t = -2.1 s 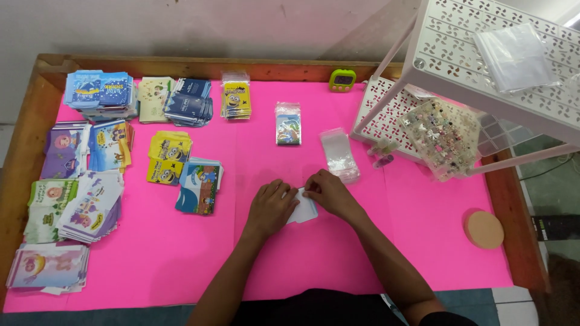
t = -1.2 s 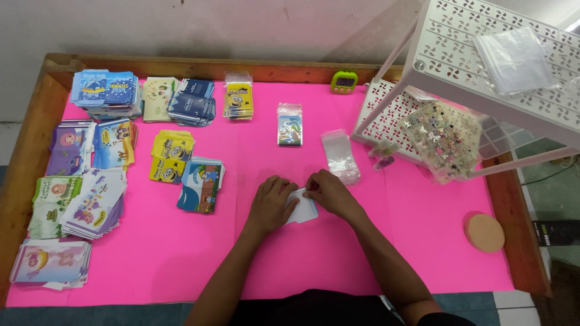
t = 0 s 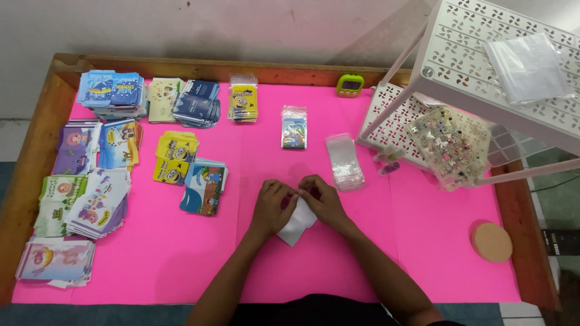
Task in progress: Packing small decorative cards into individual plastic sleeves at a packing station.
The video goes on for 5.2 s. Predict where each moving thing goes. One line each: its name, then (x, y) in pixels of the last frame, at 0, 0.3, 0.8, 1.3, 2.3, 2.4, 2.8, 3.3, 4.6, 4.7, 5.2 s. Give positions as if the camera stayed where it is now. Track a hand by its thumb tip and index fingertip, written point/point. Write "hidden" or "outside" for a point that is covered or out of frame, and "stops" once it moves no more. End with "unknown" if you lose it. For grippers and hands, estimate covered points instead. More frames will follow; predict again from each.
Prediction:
blue cartoon-printed folding card: (297, 221) (301, 215) (300, 219) (302, 216) (287, 186) (290, 187) (299, 179) (299, 178) (296, 178) (296, 178) (286, 201)
left hand: (297, 194)/(295, 196) (296, 197)/(293, 198) (296, 198)/(294, 200) (296, 202)/(289, 206) (273, 178)/(275, 177) (276, 181)/(277, 178) (290, 195)/(290, 178) (295, 194)/(285, 178) (289, 186)/(287, 189) (289, 188)/(288, 189) (297, 196)/(287, 179)
right hand: (300, 192)/(300, 186) (306, 184)/(309, 180) (302, 189)/(305, 185) (305, 186)/(307, 182) (304, 192)/(295, 187) (301, 195)/(297, 189) (306, 187)/(308, 179) (305, 189)/(317, 166) (304, 187)/(306, 182) (303, 187)/(305, 182) (298, 206)/(297, 201)

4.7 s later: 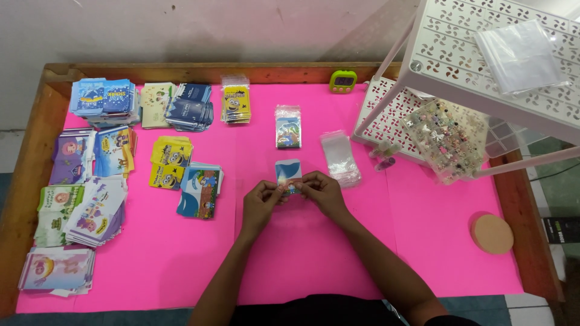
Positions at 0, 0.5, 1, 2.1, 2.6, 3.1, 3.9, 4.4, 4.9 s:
blue cartoon-printed folding card: (289, 177) (280, 201) (287, 206) (274, 193) (294, 195) (296, 213) (274, 192) (296, 198) (296, 198)
left hand: (282, 187)/(281, 188) (290, 195)/(279, 178) (282, 188)/(279, 187) (259, 180)/(259, 180) (303, 208)/(294, 194) (289, 192)/(289, 195) (255, 178)/(258, 180) (289, 191)/(288, 185) (287, 192)/(287, 187)
right hand: (297, 186)/(299, 181) (292, 206)/(291, 200) (293, 197)/(292, 198) (295, 196)/(297, 203) (297, 186)/(291, 187) (293, 196)/(292, 198) (312, 194)/(314, 199) (354, 156)/(351, 152) (336, 166)/(338, 162)

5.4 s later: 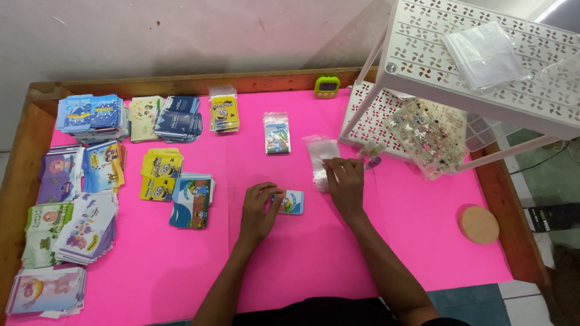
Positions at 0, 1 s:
clear plastic sleeve: (323, 165) (264, 185)
left hand: (281, 196)/(280, 192) (248, 184)/(250, 175)
right hand: (325, 164)/(325, 161) (284, 206)/(286, 192)

